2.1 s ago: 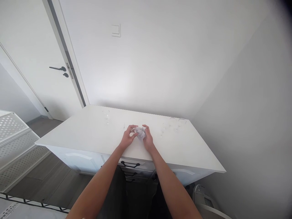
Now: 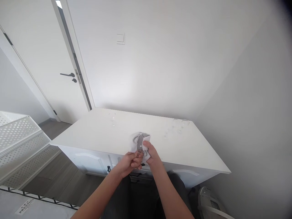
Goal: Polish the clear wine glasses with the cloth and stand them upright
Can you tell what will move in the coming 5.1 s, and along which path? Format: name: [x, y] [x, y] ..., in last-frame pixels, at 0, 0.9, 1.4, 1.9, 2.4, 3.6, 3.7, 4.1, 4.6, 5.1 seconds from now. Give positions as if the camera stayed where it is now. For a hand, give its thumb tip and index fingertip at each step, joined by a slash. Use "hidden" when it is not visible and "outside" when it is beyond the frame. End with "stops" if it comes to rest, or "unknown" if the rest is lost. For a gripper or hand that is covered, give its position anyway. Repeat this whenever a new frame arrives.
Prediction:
light grey cloth: [142, 146] [131, 174] [136, 157] [140, 158] [144, 159] hidden hidden hidden hidden [172, 180]
clear wine glass: [139, 144] [131, 156] [128, 151] [131, 157] [137, 146] [169, 144] [172, 144] [182, 139] [183, 135] [183, 135]
left hand: [140, 150]/[141, 159] [140, 149]/[136, 150] [131, 145]/[128, 143] [140, 155]/[136, 152] [145, 144]/[142, 142] [176, 148]/[171, 142] [179, 149]/[174, 141] [140, 140]/[139, 139] unknown
right hand: [140, 141]/[138, 142] [129, 162]/[126, 164] [135, 157]/[135, 151] unknown

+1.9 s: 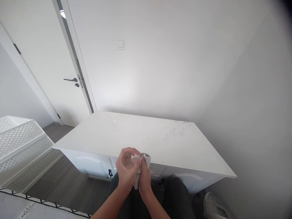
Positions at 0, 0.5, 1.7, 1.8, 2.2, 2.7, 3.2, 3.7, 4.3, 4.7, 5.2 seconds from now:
light grey cloth: [141, 161] [145, 161] hidden hidden hidden hidden [173, 183] [160, 142] [143, 143] stops
clear wine glass: [130, 160] [137, 149] [170, 146] [173, 146] [184, 140] [184, 137] stops
clear wine glass: [114, 121] [114, 121] [114, 121] [114, 121] [114, 121] [114, 121] [117, 122] [138, 138] [139, 142] stops
left hand: [140, 158]/[136, 154] [145, 147]/[142, 145] [177, 150]/[172, 144] [180, 151]/[174, 143] [140, 142]/[139, 141] unknown

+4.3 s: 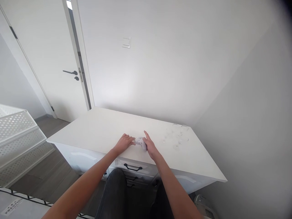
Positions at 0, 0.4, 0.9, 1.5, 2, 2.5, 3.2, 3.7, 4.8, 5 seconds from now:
light grey cloth: [141, 143] [142, 143] [144, 142] [137, 145] [141, 132] [139, 137] [148, 129] [130, 130] [130, 138] [132, 139]
clear wine glass: [138, 141] [138, 142] [139, 141] [136, 143] [136, 135] [136, 138] [134, 132] [130, 131] [130, 144] [132, 145]
left hand: [135, 142]/[135, 142] [136, 142]/[133, 145] [135, 144]/[133, 146] [133, 143]/[132, 145] [132, 139]/[130, 140] [134, 142]/[131, 143] [131, 137]/[130, 139] [129, 135]/[127, 141] [136, 148]/[131, 153] [134, 144]/[131, 151]
right hand: [144, 138]/[143, 131] [143, 141]/[140, 133] [142, 142]/[138, 134] [138, 145]/[134, 135] [143, 137]/[142, 135] [139, 134]/[138, 127] [146, 130]/[149, 127] [136, 130]/[133, 130] [126, 142]/[129, 137] [128, 142]/[128, 140]

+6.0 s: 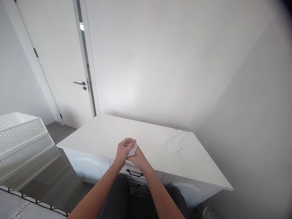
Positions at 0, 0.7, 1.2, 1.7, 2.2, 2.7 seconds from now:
light grey cloth: [132, 151] [133, 155] [133, 163] [139, 152] [139, 153] [139, 165]
clear wine glass: [129, 145] [127, 149] [130, 150] [124, 150] [128, 145] [133, 147]
left hand: [135, 143]/[133, 141] [131, 150]/[132, 146] [134, 145]/[135, 145] [130, 149]/[125, 144] [131, 143]/[130, 139] [137, 145]/[138, 141]
right hand: [128, 158]/[127, 145] [128, 162]/[127, 159] [124, 158]/[127, 159] [142, 145]/[138, 146] [139, 145]/[139, 150] [139, 150]/[135, 161]

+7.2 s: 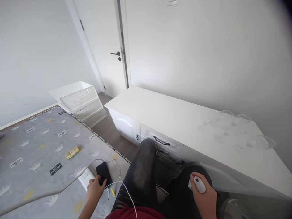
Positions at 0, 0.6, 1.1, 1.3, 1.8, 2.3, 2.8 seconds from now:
light grey cloth: [198, 184] [187, 186] [190, 185] [193, 186] [213, 187] [266, 167] [248, 145]
left hand: [105, 177]/[101, 177] [107, 168]/[101, 171] [81, 166]/[81, 174] [81, 166]/[81, 173] [88, 157]/[88, 163] [167, 118]/[164, 118] [204, 131]/[207, 118]
right hand: [190, 176]/[192, 176] [184, 183]/[183, 180] [187, 182]/[186, 177] [189, 182]/[189, 177] [206, 178]/[208, 177] [265, 163]/[270, 158] [239, 143]/[243, 139]

